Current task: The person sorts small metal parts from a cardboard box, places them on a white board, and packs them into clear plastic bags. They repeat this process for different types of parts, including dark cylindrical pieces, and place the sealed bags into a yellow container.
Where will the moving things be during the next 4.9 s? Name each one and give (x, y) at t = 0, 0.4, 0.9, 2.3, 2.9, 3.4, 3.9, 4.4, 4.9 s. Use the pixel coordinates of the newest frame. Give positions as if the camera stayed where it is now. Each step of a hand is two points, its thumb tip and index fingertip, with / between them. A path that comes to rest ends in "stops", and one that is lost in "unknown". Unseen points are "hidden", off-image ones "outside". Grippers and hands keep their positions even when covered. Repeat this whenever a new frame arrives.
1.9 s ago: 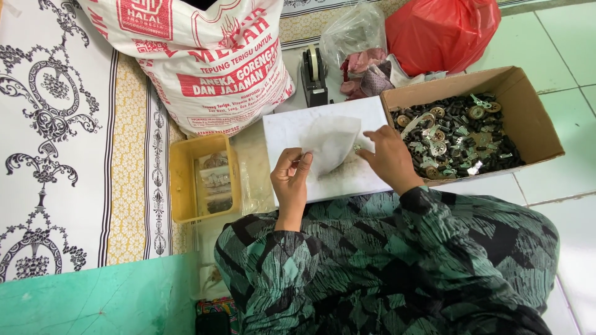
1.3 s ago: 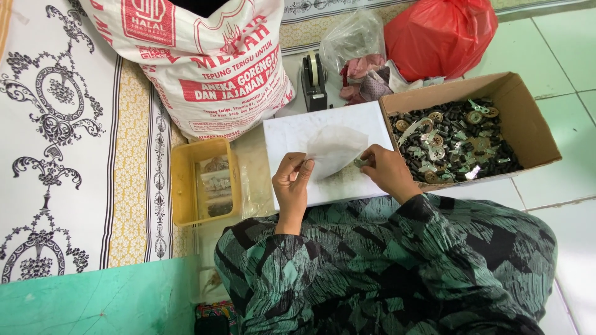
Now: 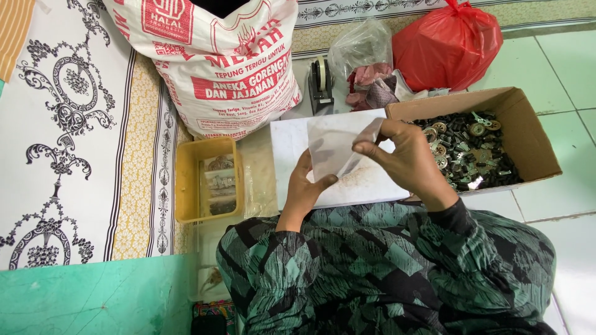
clear plastic bag with flat metal parts: (341, 149) (373, 128) (372, 146) (348, 159) (347, 163) (348, 169) stops
left hand: (343, 175)/(324, 144) (351, 178)/(349, 168) (354, 182)/(340, 160) (374, 225)/(358, 183) (345, 168)/(345, 151) (327, 153)/(321, 143) (333, 136)/(335, 129) (325, 146)/(330, 140) (335, 154)/(335, 150)
right hand: (354, 143)/(358, 145) (384, 112)/(391, 111) (386, 120)/(390, 125) (353, 199)/(338, 173) (353, 129)/(358, 114) (358, 148)/(359, 141) (360, 167)/(360, 164) (361, 168)/(362, 166) (355, 178)/(361, 172)

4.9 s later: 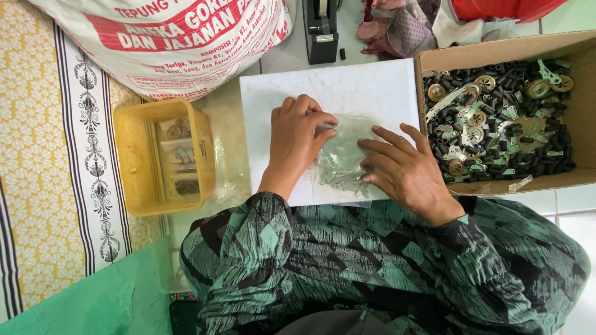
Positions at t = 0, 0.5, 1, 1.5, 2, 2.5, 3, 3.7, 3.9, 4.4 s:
left hand: (332, 131)/(332, 125) (330, 132)/(324, 94) (328, 123)/(320, 121) (304, 121)/(320, 117) (327, 129)/(326, 122) (326, 129)/(327, 126) (324, 133)/(326, 128) (332, 145)/(337, 141) (332, 145)/(337, 142) (336, 149)/(337, 145)
right hand: (355, 177)/(365, 163) (358, 125)/(362, 119) (361, 119)/(366, 106) (365, 120)/(362, 120) (365, 132)/(358, 127) (360, 134)/(364, 122) (364, 131)/(368, 123) (377, 141)/(362, 141) (380, 139)/(364, 131) (331, 33)/(337, 29)

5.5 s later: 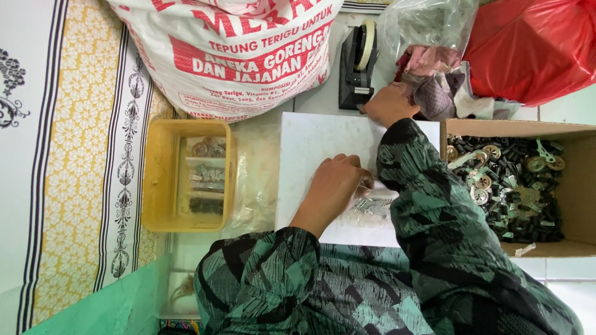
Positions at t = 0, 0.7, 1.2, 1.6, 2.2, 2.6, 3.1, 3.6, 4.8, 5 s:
clear plastic bag with flat metal parts: (371, 203) (371, 197) (369, 196) (369, 197) (377, 199) (371, 196) (362, 214) (376, 204) (372, 206) (376, 199)
left hand: (365, 190)/(368, 183) (369, 193)/(371, 183) (368, 192)/(372, 182) (375, 188)/(377, 179) (375, 209)/(375, 177) (373, 229)/(364, 197) (360, 219)/(355, 196) (344, 208)/(328, 176) (362, 210)/(355, 180) (369, 205)/(357, 183)
right hand: (375, 106)/(378, 108) (394, 196)/(391, 196) (387, 192)/(396, 183) (383, 211)/(388, 191) (397, 209)/(404, 181) (393, 190)/(399, 187) (402, 215)/(406, 201) (414, 217)/(426, 198) (392, 199)/(394, 192) (402, 203)/(400, 197)

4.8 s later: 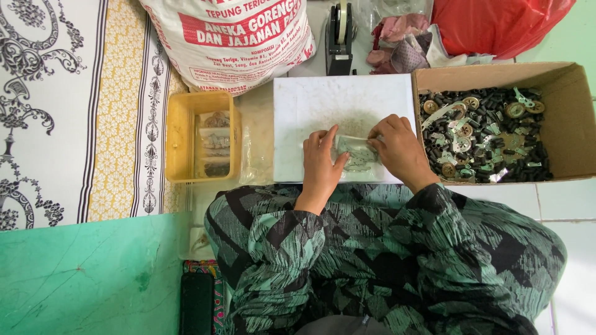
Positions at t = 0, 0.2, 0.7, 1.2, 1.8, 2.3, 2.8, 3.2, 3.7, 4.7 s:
clear plastic bag with flat metal parts: (357, 154) (359, 147) (282, 142) (213, 145) stops
left hand: (344, 152)/(335, 126) (349, 146)/(339, 131) (261, 150)/(251, 135) (197, 150)/(174, 143) (259, 122)/(262, 124) (338, 143)/(354, 128) (349, 138)/(357, 110) (347, 126)/(351, 109) (345, 126)/(353, 114) (341, 127)/(351, 116)
right hand: (371, 142)/(372, 136) (377, 141)/(375, 137) (290, 153)/(294, 118) (253, 161)/(251, 135) (369, 160)/(369, 149) (403, 188)/(401, 181) (516, 138)/(523, 125) (484, 138)/(485, 109) (484, 146)/(488, 135) (473, 139)/(472, 131)

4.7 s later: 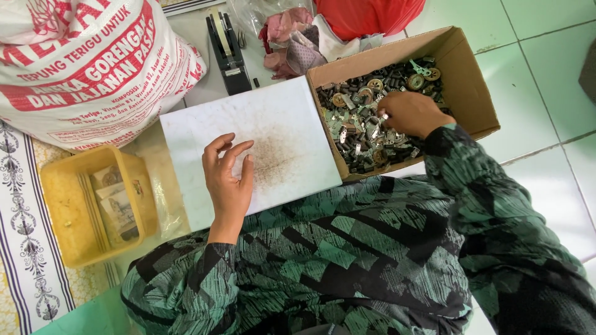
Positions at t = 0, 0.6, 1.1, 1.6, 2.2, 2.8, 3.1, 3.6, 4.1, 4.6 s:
left hand: (246, 156)/(251, 144) (312, 143)/(313, 128) (359, 132)/(364, 122) (357, 140)/(356, 128) (369, 111)/(371, 107) (365, 108)/(364, 103) (355, 105)/(359, 102) (360, 100)/(364, 99) stops
right hand: (386, 124)/(383, 115) (414, 110)/(413, 103) (390, 129)/(381, 107) (401, 127)/(401, 122) (408, 105)/(402, 99) (397, 105)/(388, 94) (384, 131)/(371, 123) (396, 120)/(394, 110) (375, 135)/(375, 131) (378, 136)/(373, 124)

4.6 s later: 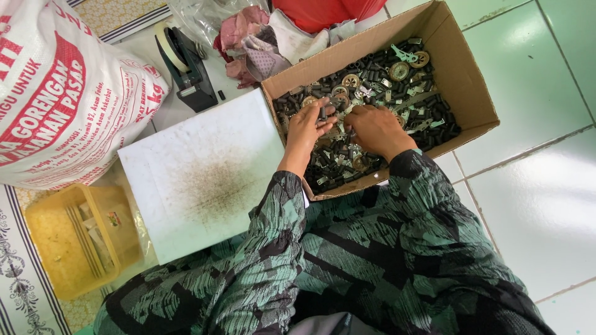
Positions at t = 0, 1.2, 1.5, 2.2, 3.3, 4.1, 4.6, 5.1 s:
bunch of small black cylindrical pieces: (324, 114) (328, 113) (327, 112) (280, 154) (209, 188) stops
left hand: (315, 104)/(328, 99) (320, 105)/(328, 99) (320, 105)/(328, 100) (289, 159)/(298, 134) (199, 192)/(193, 177) (207, 192)/(203, 179) (217, 195)/(203, 177) (215, 198)/(200, 173)
right hand: (354, 138)/(348, 124) (351, 129)/(351, 125) (355, 124)/(355, 122) (371, 101)/(373, 89) (217, 202)/(213, 178) (229, 190)/(233, 182) (223, 192)/(221, 182) (223, 192)/(216, 174)

